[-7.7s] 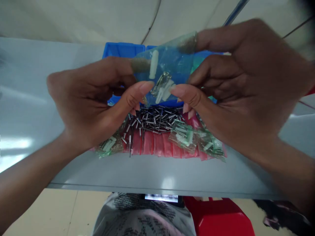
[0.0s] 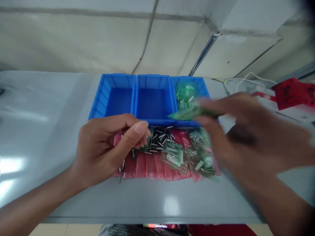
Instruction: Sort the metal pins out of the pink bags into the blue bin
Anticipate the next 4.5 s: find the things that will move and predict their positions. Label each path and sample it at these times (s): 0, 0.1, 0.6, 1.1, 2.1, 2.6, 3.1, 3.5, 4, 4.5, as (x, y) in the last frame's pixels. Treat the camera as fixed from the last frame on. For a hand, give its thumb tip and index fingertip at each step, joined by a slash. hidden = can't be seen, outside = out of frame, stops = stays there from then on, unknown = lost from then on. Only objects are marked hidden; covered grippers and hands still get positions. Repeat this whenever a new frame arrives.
green bag of screws and wall plugs: hidden (213, 95) (188, 107) hidden hidden hidden hidden hidden hidden hidden
green bag of screws and wall plugs: (144, 144) (144, 144) (144, 144) (144, 144) (153, 145) (158, 146) (156, 120) (147, 131) (152, 136) (211, 79)
left hand: (148, 124)/(147, 141) (144, 120)/(145, 137) (139, 117)/(136, 132) (134, 124)/(141, 113) (141, 130)/(159, 117) (141, 137)/(153, 132) (141, 117)/(138, 114) (140, 121)/(144, 125) (143, 121)/(144, 135) (116, 98)/(135, 104)

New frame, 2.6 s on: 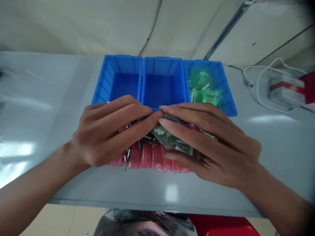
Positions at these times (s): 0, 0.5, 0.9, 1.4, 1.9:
green bag of screws and wall plugs: (170, 136) (172, 105) (159, 118) (167, 124) (238, 59)
left hand: (148, 126)/(163, 121) (151, 102)/(148, 97) (150, 107)/(155, 112) (154, 107)/(156, 123) (122, 79)/(148, 83)
right hand: (168, 147)/(161, 125) (198, 112)/(193, 90) (176, 129)/(167, 123) unknown

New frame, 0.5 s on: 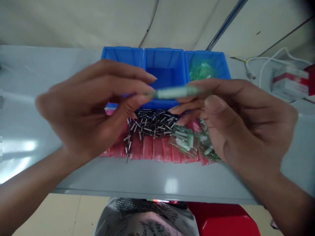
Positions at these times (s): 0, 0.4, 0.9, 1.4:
green bag of screws and wall plugs: (173, 93) (161, 106) (169, 111) (241, 48)
left hand: (153, 92)/(150, 87) (151, 97)/(157, 102) (155, 97)/(158, 111) (123, 69)/(149, 70)
right hand: (199, 102)/(195, 79) (177, 120)/(169, 113) unknown

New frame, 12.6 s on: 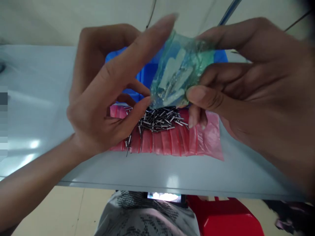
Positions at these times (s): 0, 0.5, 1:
green bag of screws and wall plugs: (178, 72) (156, 76) hidden

